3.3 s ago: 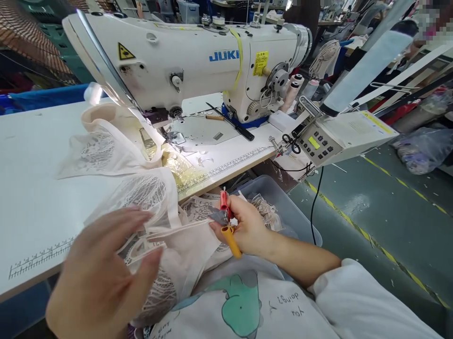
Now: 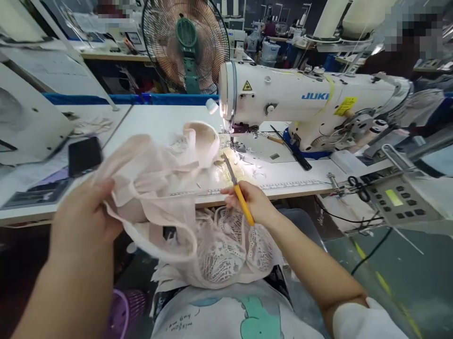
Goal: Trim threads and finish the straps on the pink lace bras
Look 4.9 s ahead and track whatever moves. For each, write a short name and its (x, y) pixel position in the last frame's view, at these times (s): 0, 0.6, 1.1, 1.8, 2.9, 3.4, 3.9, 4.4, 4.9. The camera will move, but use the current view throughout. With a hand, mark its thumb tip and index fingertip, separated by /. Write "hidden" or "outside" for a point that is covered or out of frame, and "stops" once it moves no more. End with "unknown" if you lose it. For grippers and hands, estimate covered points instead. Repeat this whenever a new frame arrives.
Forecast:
red and orange scissors: (237, 189) (196, 194) (256, 228) (260, 229) (252, 225) (267, 233) (265, 230) (266, 230) (266, 225)
pink lace bra: (152, 193) (143, 211) (197, 256) (209, 259) (211, 248) (216, 254) (219, 253) (221, 252) (222, 249)
left hand: (120, 177)/(124, 174) (112, 195)/(110, 191) unknown
right hand: (222, 200)/(231, 197) (179, 208)/(193, 203) (237, 243)/(246, 240) (255, 247)/(271, 235) (230, 239)/(239, 232) (243, 232)/(255, 234) (243, 235)/(250, 228) (246, 231)/(251, 231) (245, 228)/(249, 230)

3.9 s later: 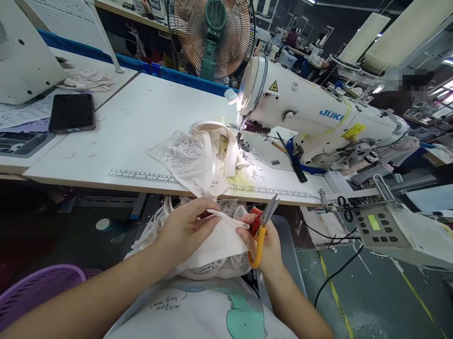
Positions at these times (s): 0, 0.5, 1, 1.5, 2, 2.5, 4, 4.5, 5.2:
red and orange scissors: (261, 230) (262, 231) (262, 226) (249, 223) (261, 231) (287, 208) (284, 196) (282, 190) (286, 199)
pink lace bra: (212, 245) (215, 244) (216, 241) (225, 240) (218, 237) (234, 225) (232, 212) (233, 210) (247, 214)
left hand: (217, 217)/(219, 215) (219, 217)/(220, 220) (222, 216)/(218, 222) (227, 221)/(235, 210) (230, 214)/(216, 221) (243, 184)/(229, 188) (239, 184)/(235, 173) (241, 185)/(235, 188) (251, 189)/(236, 187)
right hand: (239, 231)/(246, 226) (242, 227)/(247, 229) (241, 225)/(244, 228) (239, 227)/(245, 228) (237, 242)/(243, 224) (257, 202)/(264, 211) (265, 194)/(268, 193) (264, 193)/(266, 196) (267, 203)/(273, 193)

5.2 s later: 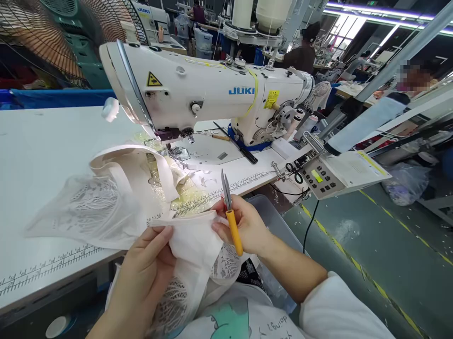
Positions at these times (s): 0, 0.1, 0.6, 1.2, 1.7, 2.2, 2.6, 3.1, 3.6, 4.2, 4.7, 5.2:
red and orange scissors: (230, 213) (231, 213) (233, 212) (220, 232) (216, 223) (225, 221) (213, 209) (218, 194) (226, 172) stops
pink lace bra: (188, 264) (188, 264) (188, 267) (175, 290) (172, 278) (176, 272) (184, 277) (182, 273) (132, 277) (126, 303) (136, 285) (135, 272)
left hand: (180, 230)/(171, 228) (181, 232)/(171, 229) (181, 242)/(171, 238) (185, 244)/(182, 260) (177, 232)/(177, 235) (185, 233)/(186, 245) (198, 234)/(200, 243) (193, 231)/(195, 239) (135, 216)/(135, 224) (128, 278)/(140, 263) (109, 262)/(122, 267) (118, 275)/(120, 288)
right hand: (208, 233)/(216, 212) (208, 234)/(215, 212) (208, 223)/(219, 213) (191, 246)/(199, 233) (193, 237)/(203, 230) (204, 245)/(210, 230) (196, 229)/(210, 220) (208, 215)/(220, 206) (233, 175)/(235, 172) (154, 259)/(152, 255) (166, 251)/(166, 252) (151, 254)/(167, 254)

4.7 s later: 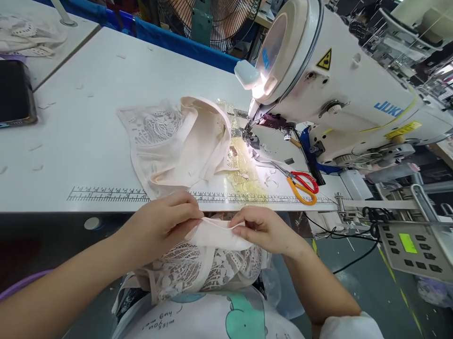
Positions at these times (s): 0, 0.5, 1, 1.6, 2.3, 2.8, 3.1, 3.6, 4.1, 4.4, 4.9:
pink lace bra: (209, 250) (216, 240) (210, 224) (212, 223) (216, 220) (217, 216) stops
left hand: (195, 217)/(199, 225) (202, 235)/(199, 247) (197, 195)/(193, 201) (186, 210)/(196, 204) (190, 217)/(205, 207) (181, 220)/(202, 211) (193, 223)/(202, 216) (191, 219)/(203, 216) (184, 222)/(202, 215) (183, 229)/(203, 214) (180, 226)/(205, 214)
right hand: (235, 231)/(232, 231) (236, 232)/(245, 238) (229, 204)/(225, 195) (232, 205)/(223, 203) (242, 199)/(237, 203) (239, 196)/(237, 199) (237, 201)/(241, 204) (240, 199)/(239, 204) (239, 197)/(245, 205) (238, 192)/(251, 199) (242, 193)/(242, 200)

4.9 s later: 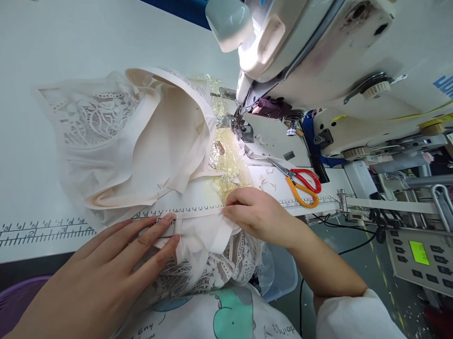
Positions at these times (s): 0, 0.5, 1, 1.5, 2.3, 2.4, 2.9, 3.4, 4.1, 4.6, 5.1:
red and orange scissors: (295, 180) (295, 180) (295, 180) (295, 180) (295, 180) (295, 180) (292, 178) (279, 140) (272, 133) stops
pink lace bra: (198, 245) (198, 246) (198, 248) (192, 271) (204, 316) (204, 296) (178, 240) (166, 269) (188, 242) (192, 279) (197, 285)
left hand: (147, 266)/(181, 245) (150, 269)/(180, 246) (145, 268)/(177, 248) (153, 268)/(177, 247) (200, 259)/(212, 230) (201, 238)/(226, 220) (169, 195)/(189, 181) (181, 220)/(194, 212) (176, 209)/(197, 201) (203, 227)/(214, 215) (204, 258)/(214, 229)
right hand: (230, 210)/(230, 220) (230, 211)/(232, 221) (230, 219)/(229, 223) (230, 219)/(224, 222) (258, 297)/(246, 253) (259, 266)/(249, 243) (315, 200)/(305, 191) (292, 153)/(293, 145) (284, 223)/(277, 219) (294, 158)/(284, 149) (285, 158)/(276, 152)

